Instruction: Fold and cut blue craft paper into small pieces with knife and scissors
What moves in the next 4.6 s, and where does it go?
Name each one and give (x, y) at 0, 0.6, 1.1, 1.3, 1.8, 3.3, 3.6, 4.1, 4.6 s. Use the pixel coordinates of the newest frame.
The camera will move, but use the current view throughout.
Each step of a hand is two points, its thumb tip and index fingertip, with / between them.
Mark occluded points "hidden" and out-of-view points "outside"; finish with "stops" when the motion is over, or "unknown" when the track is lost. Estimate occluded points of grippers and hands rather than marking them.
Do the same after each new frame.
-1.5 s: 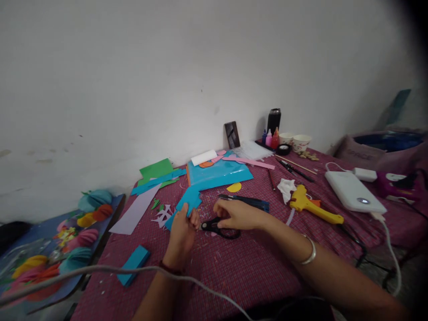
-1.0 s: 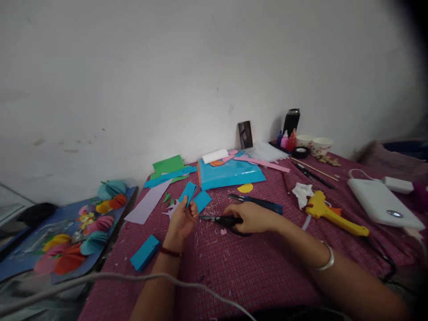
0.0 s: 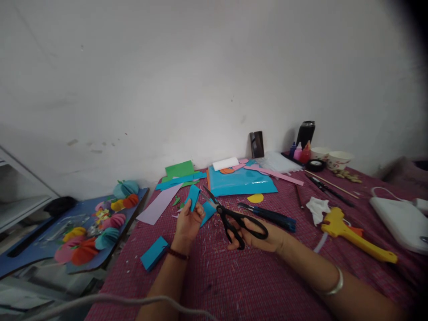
black-handled scissors: (233, 219) (235, 214) (232, 218) (236, 212) (228, 254) (237, 258) stops
small folded blue paper: (193, 197) (206, 201) (204, 201) (201, 198) (196, 199) (151, 246) hidden hidden hidden
blue paper strip: (208, 211) (208, 211) (208, 211) (208, 211) (208, 211) (208, 211) (208, 211) (213, 209) (237, 197)
left hand: (192, 198)/(194, 207) (206, 201)/(208, 212) (204, 201)/(207, 215) (199, 199)/(200, 213) (197, 203)/(190, 203) (153, 242)/(153, 235) (143, 231)/(143, 229) (206, 222)/(203, 204) (214, 211)/(213, 215)
right hand: (244, 221)/(228, 220) (246, 212)/(228, 216) (237, 215)/(231, 223) (237, 215)/(229, 213) (237, 245)/(231, 247) (231, 224)/(227, 222) (231, 224)/(227, 222) (233, 226)/(226, 224) (233, 219)/(229, 200)

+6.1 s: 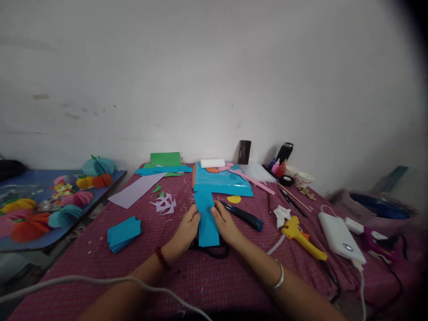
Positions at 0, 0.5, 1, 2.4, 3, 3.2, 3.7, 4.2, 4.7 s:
blue paper strip: (207, 219) (213, 217) (217, 213) (208, 228) (209, 226) (209, 222) (214, 215) (209, 215) (199, 212)
left hand: (202, 213)/(206, 207) (203, 212)/(204, 207) (216, 241)/(224, 244) (205, 216)/(200, 222) (206, 216)/(198, 218) (206, 218)/(198, 225) (208, 225)/(206, 216) (206, 215)/(204, 220) (202, 209)/(202, 210)
right hand: (211, 209)/(206, 205) (212, 207)/(209, 204) (212, 212)/(211, 210) (209, 220)/(212, 226) (211, 223)/(210, 227) (214, 226)/(206, 225) (218, 205)/(213, 213) (214, 210)/(213, 214) (207, 222)/(202, 222)

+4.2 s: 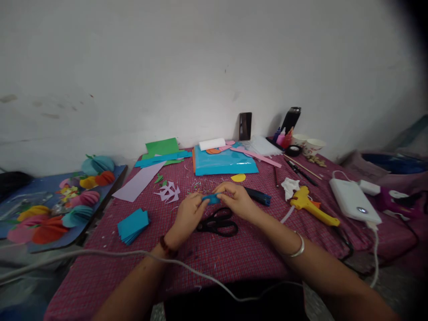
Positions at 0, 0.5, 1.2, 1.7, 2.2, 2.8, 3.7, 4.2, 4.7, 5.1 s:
black-handled scissors: (217, 225) (217, 225) (210, 222) (212, 204) (214, 208) (215, 207) (217, 204) (217, 203) (215, 199) (210, 214)
blue paper strip: (212, 199) (200, 197) (166, 179) (164, 180) (167, 183) (185, 194) (186, 190) (183, 191) (181, 190) (180, 187)
left hand: (209, 199)/(208, 204) (204, 194)/(204, 195) (171, 181)/(167, 182) (166, 180)/(166, 183) (169, 182)/(170, 185) (186, 197)/(186, 199) (188, 191)/(187, 193) (185, 192)/(180, 197) (181, 191)/(180, 194) (178, 181)/(180, 193)
right hand: (217, 194)/(216, 197) (211, 206)/(206, 207) (221, 228)/(209, 223) (218, 219)/(205, 202) (219, 228)/(207, 214) (225, 208)/(208, 211) (222, 197)/(209, 207) (228, 192)/(212, 204) (220, 195)/(213, 207) (222, 217)/(215, 215)

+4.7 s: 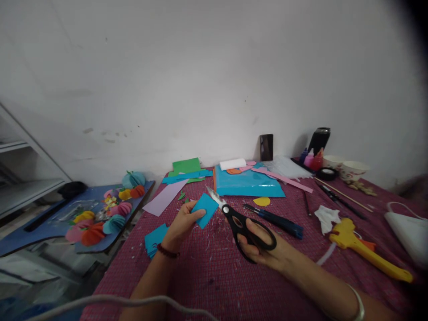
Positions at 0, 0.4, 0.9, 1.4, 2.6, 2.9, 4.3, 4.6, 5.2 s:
black-handled scissors: (239, 223) (233, 239) (246, 249) (246, 249) (230, 243) (262, 207) (288, 210) stops
blue paper strip: (205, 210) (204, 207) (228, 231) (160, 238) hidden hidden hidden hidden hidden
stack of small blue paper pieces: (155, 240) (155, 240) (155, 240) (155, 240) (166, 237) (168, 237) (237, 217) (236, 224) (236, 225)
left hand: (206, 211)/(203, 214) (203, 201)/(203, 213) (224, 221)/(217, 223) (164, 234)/(159, 229) (168, 242)/(162, 233) (169, 241)/(164, 233) (229, 227)/(221, 200) (233, 236)/(224, 208) (228, 228)/(233, 218)
right hand: (244, 220)/(236, 232) (246, 244)/(238, 241) (235, 230)/(236, 233) (234, 235)/(229, 235) (237, 253)/(231, 238) (269, 215)/(263, 203) (236, 223)/(235, 216) (242, 227)/(234, 211) (239, 212)/(235, 210)

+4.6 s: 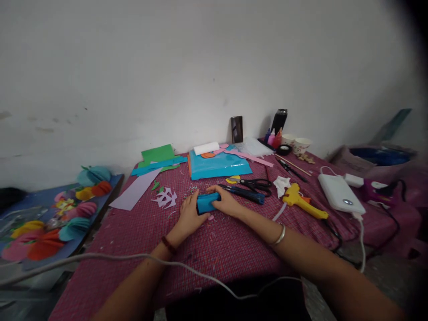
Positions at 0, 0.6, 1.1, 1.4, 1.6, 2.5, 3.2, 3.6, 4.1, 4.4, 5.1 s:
stack of small blue paper pieces: (208, 202) (208, 204) (211, 204) (208, 200) (209, 207) (204, 221) (202, 207) (204, 215) (208, 214) (205, 228) (204, 215)
left hand: (208, 214)/(199, 191) (203, 208)/(207, 198) (204, 205)/(205, 203) (206, 204)/(206, 202) (209, 206)/(207, 207) (207, 210)/(199, 219) (203, 207)/(192, 215) (198, 225)/(197, 219) (212, 212)/(205, 216) (206, 209)/(201, 218) (198, 201)/(198, 208)
right hand: (215, 205)/(207, 192) (212, 192)/(208, 191) (210, 193)/(207, 191) (211, 199)/(212, 199) (211, 206)/(214, 206) (206, 219)/(211, 221) (206, 209)/(205, 212) (209, 214)/(207, 219) (207, 219)/(207, 224) (204, 222)/(203, 226) (203, 214)/(209, 220)

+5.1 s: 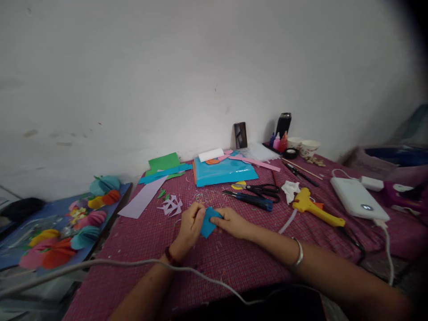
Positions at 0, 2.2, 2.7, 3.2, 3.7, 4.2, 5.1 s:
dark blue utility knife: (251, 200) (242, 196) (289, 175) (297, 180) stops
stack of small blue paper pieces: (209, 222) (143, 233) stops
large blue paper sheet: (226, 171) (226, 171) (226, 171) (226, 171) (221, 170) (229, 215) (218, 237)
left hand: (203, 208)/(203, 215) (213, 233)/(222, 261) unknown
right hand: (209, 221)/(214, 227) (253, 204)/(249, 196) (295, 182)/(293, 175) (232, 183)/(233, 175) (228, 170)/(229, 172) (239, 244)/(241, 246) (257, 220)/(263, 225)

